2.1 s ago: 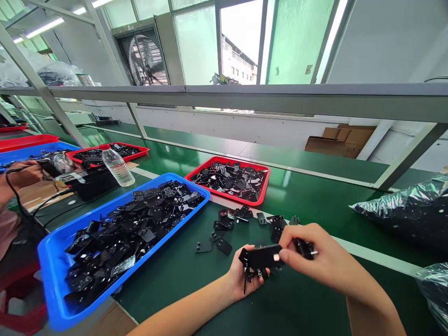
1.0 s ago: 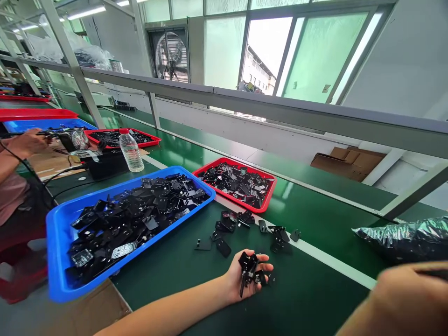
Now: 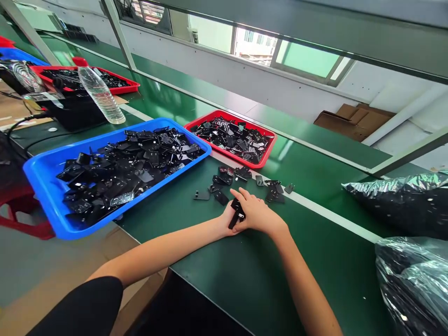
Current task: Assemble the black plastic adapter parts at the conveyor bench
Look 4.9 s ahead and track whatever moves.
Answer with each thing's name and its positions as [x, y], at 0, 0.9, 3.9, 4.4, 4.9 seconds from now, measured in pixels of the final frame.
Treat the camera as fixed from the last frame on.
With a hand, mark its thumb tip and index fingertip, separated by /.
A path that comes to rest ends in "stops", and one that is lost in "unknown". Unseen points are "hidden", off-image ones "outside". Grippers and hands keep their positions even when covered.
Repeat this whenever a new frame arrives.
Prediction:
right hand: [235, 233]/[230, 191] [250, 213]/[245, 214] [242, 212]/[241, 210] stops

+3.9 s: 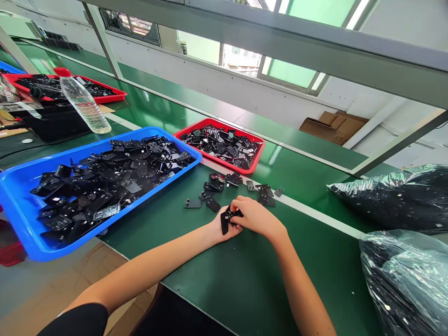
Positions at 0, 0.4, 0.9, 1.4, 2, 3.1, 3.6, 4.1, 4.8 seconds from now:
handful of black adapter parts: hidden [227, 217] [227, 217] [233, 217] [234, 219] [233, 221] [233, 222] [231, 221] [235, 224]
right hand: [234, 218]/[233, 217] [233, 217]/[231, 215] [232, 216]/[231, 216] [240, 213]/[238, 210] [242, 207]/[239, 207] [240, 212]/[239, 210] [240, 210]/[238, 210] [236, 207]/[234, 209] [238, 219]/[239, 210]

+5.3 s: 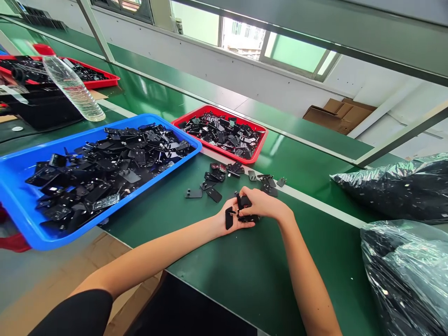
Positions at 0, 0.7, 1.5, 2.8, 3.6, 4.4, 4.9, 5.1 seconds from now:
black plastic adapter plate: [245, 201] [245, 203] hidden [290, 180] hidden hidden hidden hidden
right hand: [241, 214]/[242, 201] [239, 215]/[244, 204] [247, 198]/[246, 194] [291, 158]/[289, 181] [252, 181]/[266, 193] [249, 193]/[249, 194] [248, 190]/[264, 198] [254, 178]/[256, 190]

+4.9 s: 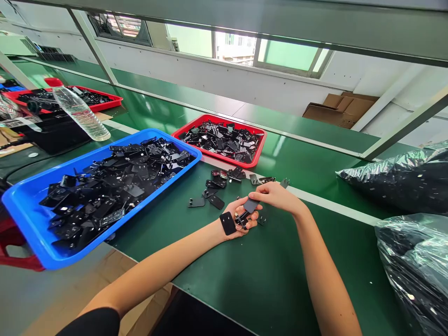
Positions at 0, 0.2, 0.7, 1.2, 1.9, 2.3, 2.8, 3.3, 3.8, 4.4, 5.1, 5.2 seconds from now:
black plastic adapter plate: hidden hidden [286, 182] [274, 184] [302, 175] [301, 175] [300, 175] [299, 175] hidden hidden [318, 167] [321, 167]
left hand: [248, 198]/[260, 208] [248, 197]/[259, 206] [247, 197]/[257, 205] [247, 196]/[257, 203] [242, 197]/[253, 202] [244, 196]/[252, 200] stops
right hand: [249, 195]/[266, 202] [254, 182]/[258, 194] [293, 160]/[282, 157] [277, 161]/[262, 171] [297, 165]/[293, 166] [295, 171]/[296, 170] [327, 167]/[319, 165] [308, 167]/[306, 166] [295, 172]/[298, 173] [296, 172]/[298, 177] [328, 157]/[312, 155] [332, 156]/[312, 150]

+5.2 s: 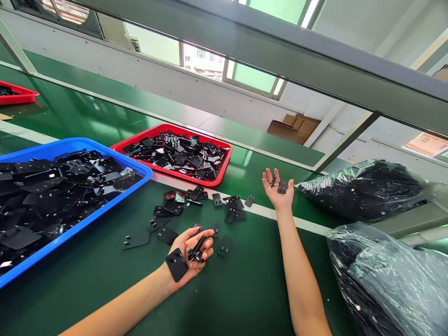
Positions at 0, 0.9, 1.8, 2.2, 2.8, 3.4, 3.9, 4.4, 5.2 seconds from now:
handful of black adapter parts: [189, 255] [189, 255] [189, 256] [189, 256] [189, 256] [188, 254] [189, 247] [181, 245] [192, 245]
black plastic adapter plate: [282, 188] [267, 208] hidden hidden [273, 196] [290, 213] [231, 236] [217, 250] [220, 243]
black plastic adapter plate: [249, 201] [249, 201] [244, 194] [242, 188] [267, 162] [308, 170] [211, 216] [195, 232] [223, 224]
left hand: [203, 229]/[210, 233] [203, 230]/[210, 235] [202, 231]/[210, 236] [202, 230]/[210, 235] [202, 230]/[210, 235] [203, 230]/[209, 235] [199, 225]/[208, 232] [194, 214]/[203, 218] [193, 223]/[199, 227]
right hand: [291, 177]/[274, 171] [252, 197]/[253, 196] [248, 198]/[244, 193] [246, 187]/[245, 193] [272, 169]/[268, 178] [294, 167]/[295, 182] [211, 214]/[213, 225] [195, 232]/[205, 243] [211, 218]/[216, 229]

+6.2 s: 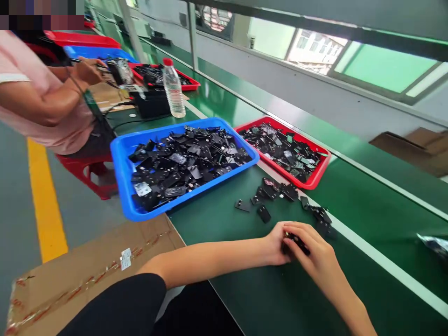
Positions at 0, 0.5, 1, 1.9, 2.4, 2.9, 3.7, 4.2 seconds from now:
handful of black adapter parts: [294, 245] [302, 246] [305, 238] [310, 243] [309, 233] [298, 234] [288, 230] hidden
black plastic adapter plate: hidden hidden hidden [369, 228] [310, 239] [317, 230] [299, 234] [331, 228]
black plastic adapter plate: hidden hidden hidden hidden [344, 281] [342, 279] [318, 260] [352, 263]
left hand: [298, 226]/[300, 232] [310, 227]/[318, 240] [305, 214]/[320, 232] [326, 231]/[320, 239] [316, 213]/[320, 233] [309, 203]/[314, 223] [301, 209]/[308, 216] [323, 231]/[324, 224]
right hand: [287, 242]/[281, 232] [303, 230]/[305, 236] [319, 247]/[311, 239] [372, 231]/[362, 226] [317, 246]/[320, 258] [318, 247]/[316, 260] [305, 234]/[300, 237] [343, 230]/[336, 236]

